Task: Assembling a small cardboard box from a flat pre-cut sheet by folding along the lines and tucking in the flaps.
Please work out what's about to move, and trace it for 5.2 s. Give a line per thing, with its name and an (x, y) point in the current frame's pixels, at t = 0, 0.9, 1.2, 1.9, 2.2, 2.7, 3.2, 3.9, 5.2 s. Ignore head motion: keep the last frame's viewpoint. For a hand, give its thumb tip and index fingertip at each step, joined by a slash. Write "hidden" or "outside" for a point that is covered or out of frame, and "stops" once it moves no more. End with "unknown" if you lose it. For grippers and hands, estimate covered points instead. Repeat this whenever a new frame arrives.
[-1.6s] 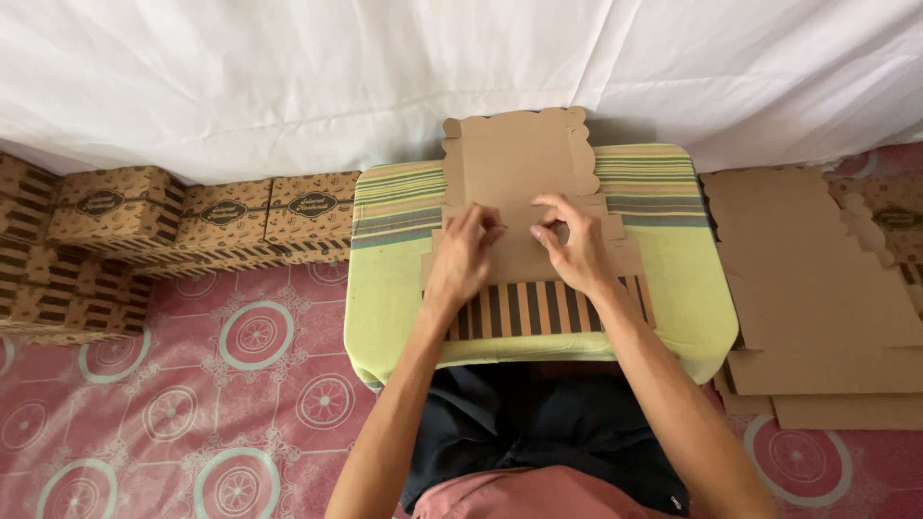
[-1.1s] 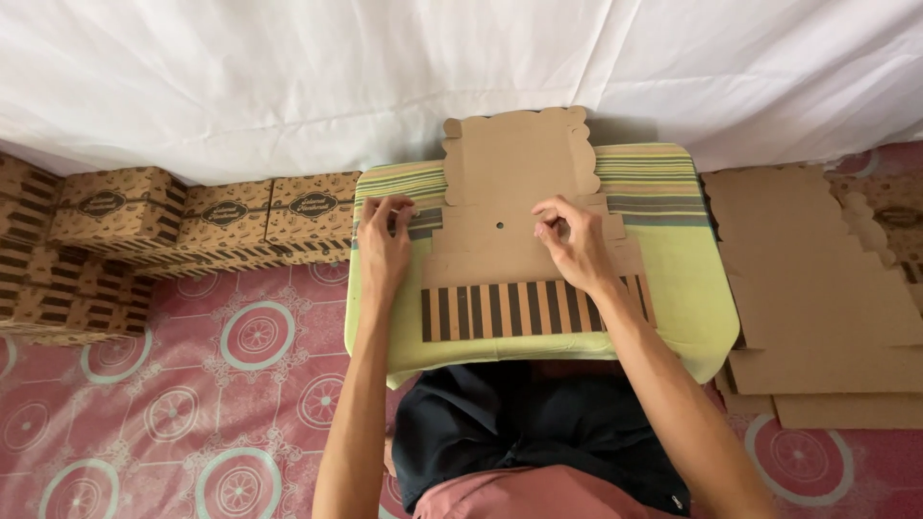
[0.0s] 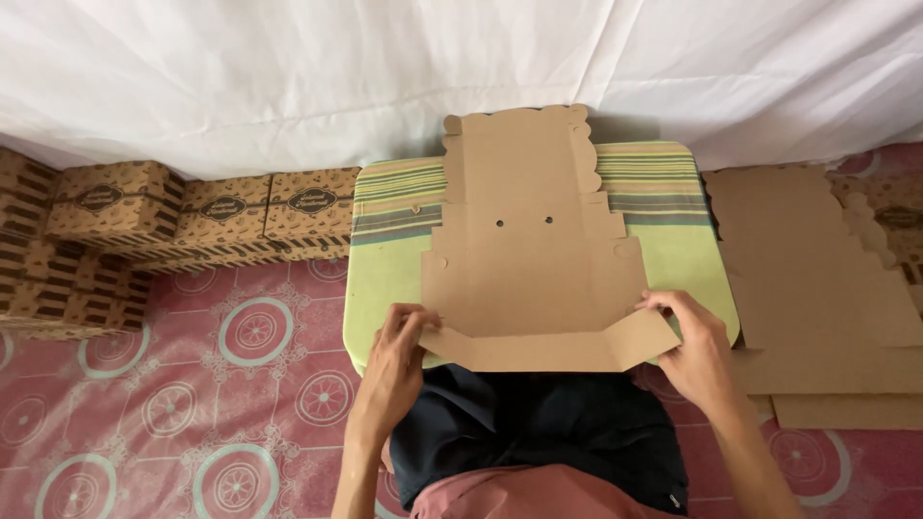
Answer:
left hand: (425, 352)/(440, 324) (482, 331)/(483, 342) (491, 348)/(506, 322) (479, 343)/(483, 307) (445, 330)/(426, 288) (445, 320)/(411, 280) (461, 313)/(426, 277) (464, 307)/(431, 282) (470, 305)/(439, 282)
right hand: (644, 335)/(646, 305) (592, 328)/(591, 340) (592, 342)/(581, 306) (508, 348)/(492, 322) (490, 339)/(464, 323) (529, 326)/(458, 308) (487, 325)/(466, 316) stops

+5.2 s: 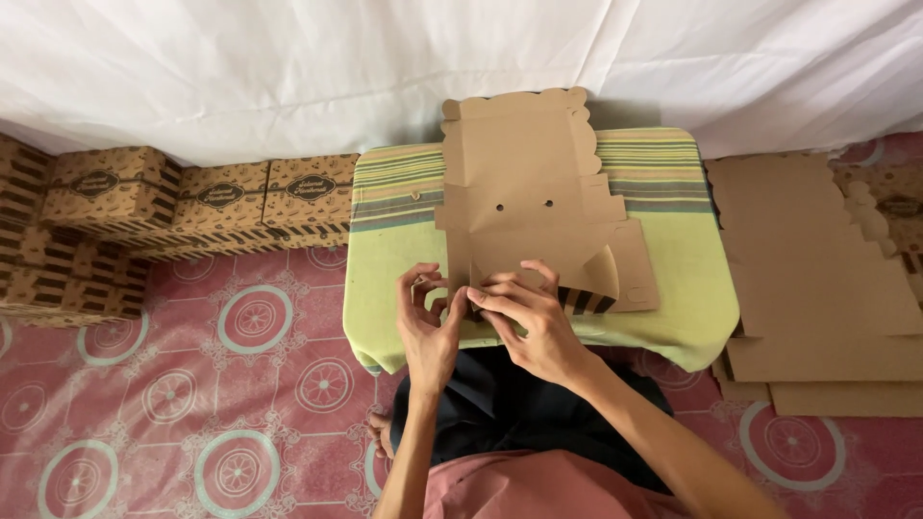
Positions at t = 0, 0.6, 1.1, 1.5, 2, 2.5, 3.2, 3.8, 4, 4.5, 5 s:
left hand: (470, 288)/(438, 265) (461, 291)/(437, 274) (456, 288)/(444, 282) (454, 287)/(441, 285) (465, 289)/(464, 288) (472, 299)/(481, 306) (476, 302)/(481, 306) (473, 298)/(482, 303) (474, 300)/(481, 302) (492, 287)/(489, 279) (613, 282)/(599, 290)
right hand: (482, 305)/(465, 295) (484, 304)/(465, 295) (486, 304)/(465, 284) (480, 290)/(472, 296) (481, 287)/(477, 295) (499, 284)/(484, 274) (637, 291)/(638, 263) (617, 310)/(627, 271) (618, 307)/(626, 279) stops

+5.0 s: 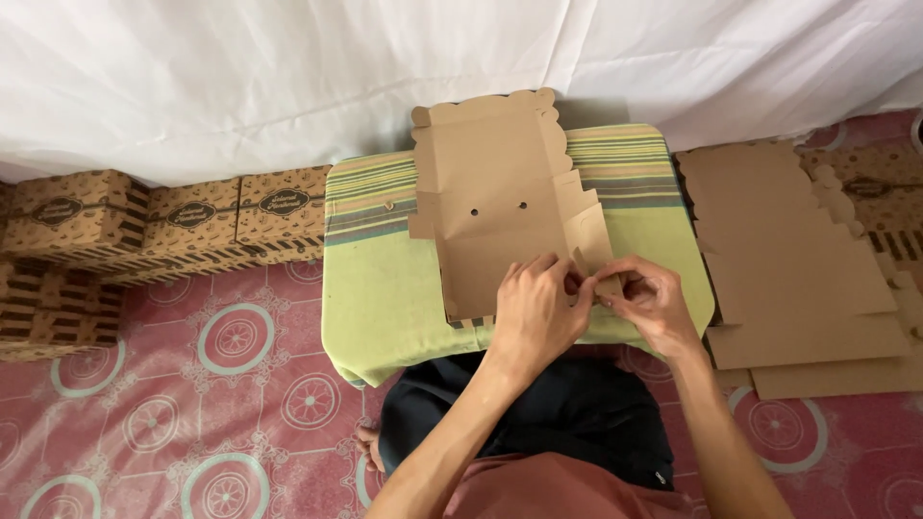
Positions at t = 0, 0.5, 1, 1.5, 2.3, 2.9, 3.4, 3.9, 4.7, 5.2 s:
left hand: (589, 284)/(576, 292) (587, 284)/(582, 291) (590, 283)/(584, 290) (582, 288)/(578, 287) (567, 287)/(587, 279) (599, 277)/(584, 271) (401, 205)/(393, 202) (425, 220)/(416, 207) (442, 239)/(432, 205) (447, 237)/(433, 202)
right hand: (599, 303)/(596, 281) (601, 302)/(599, 280) (601, 302)/(601, 280) (602, 301)/(601, 275) (596, 293)/(602, 280) (596, 290)/(602, 281) (604, 280)/(596, 277) (581, 233)/(581, 199) (578, 252)/(563, 200) (568, 250)/(568, 208)

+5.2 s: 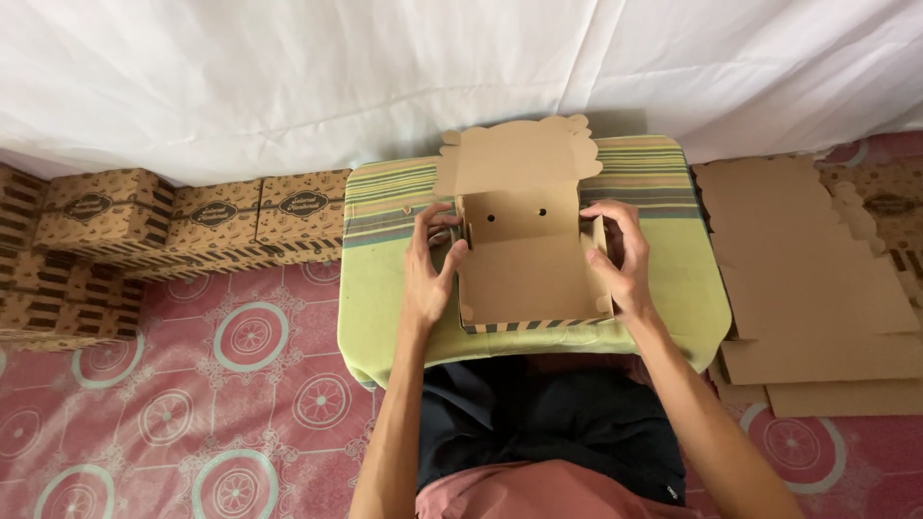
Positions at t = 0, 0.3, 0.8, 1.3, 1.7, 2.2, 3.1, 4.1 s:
brown cardboard box with striped sides: (524, 231) (523, 233) (518, 196) (517, 196) (518, 197) (518, 207) stops
left hand: (465, 241)/(452, 206) (454, 238)/(455, 208) (457, 196)/(452, 164) (456, 194)/(464, 190) (452, 188)/(461, 164) (448, 192)/(447, 181) (564, 231)/(576, 186) (564, 228)/(580, 185)
right hand: (584, 257)/(585, 216) (588, 251)/(586, 217) (568, 199)/(577, 156) (569, 195)/(574, 172) (577, 189)/(573, 150) (586, 190)/(579, 177) (585, 192)/(597, 163) (597, 204)/(597, 177)

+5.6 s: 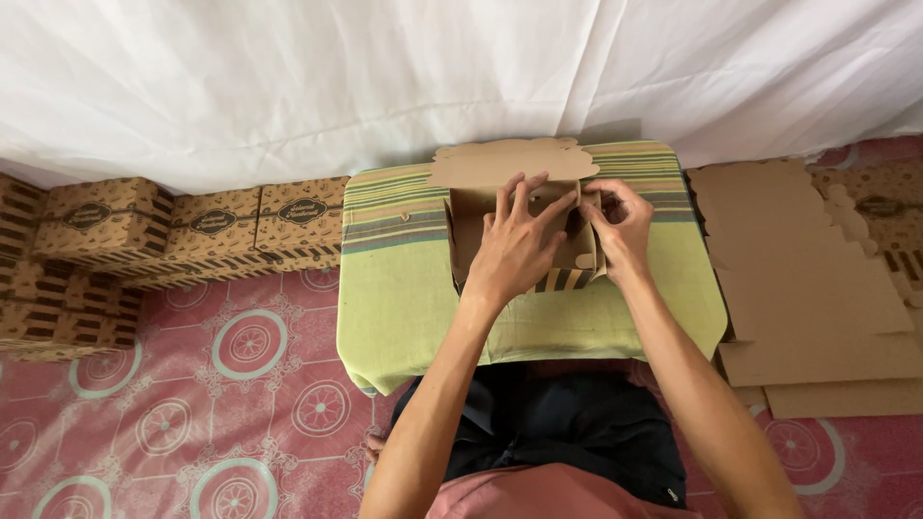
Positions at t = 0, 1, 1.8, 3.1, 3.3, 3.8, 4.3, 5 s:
left hand: (561, 235)/(572, 198) (562, 204)/(564, 192) (575, 212)/(571, 200) (574, 261)/(581, 253) (566, 253)/(570, 204) (581, 275)/(587, 219) (580, 272)/(581, 219) (449, 199)/(440, 190)
right hand: (580, 207)/(585, 190) (595, 205)/(592, 184) (592, 201)/(586, 185) (587, 198)/(585, 181) (588, 200)/(582, 184) (595, 200)/(584, 181) stops

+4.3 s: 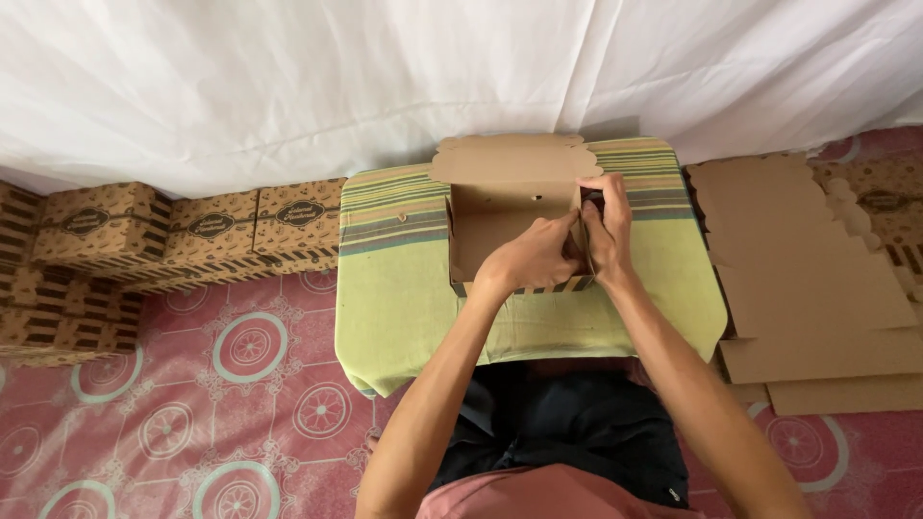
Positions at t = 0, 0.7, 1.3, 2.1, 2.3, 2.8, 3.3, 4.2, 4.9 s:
left hand: (574, 269)/(575, 216) (441, 198)/(432, 188) (446, 210)/(436, 195) (445, 212)/(433, 197) (450, 212)/(432, 195) (430, 215)/(424, 199) (429, 219)/(427, 198) (439, 212)/(437, 201) (456, 227)/(441, 203)
right hand: (588, 196)/(576, 185) (593, 192)/(583, 195) (586, 194)/(577, 195) (471, 244)/(442, 200) (471, 247)/(445, 212) (477, 235)/(447, 209) (477, 235)/(445, 211) (471, 238)/(443, 209) (455, 207)/(462, 226)

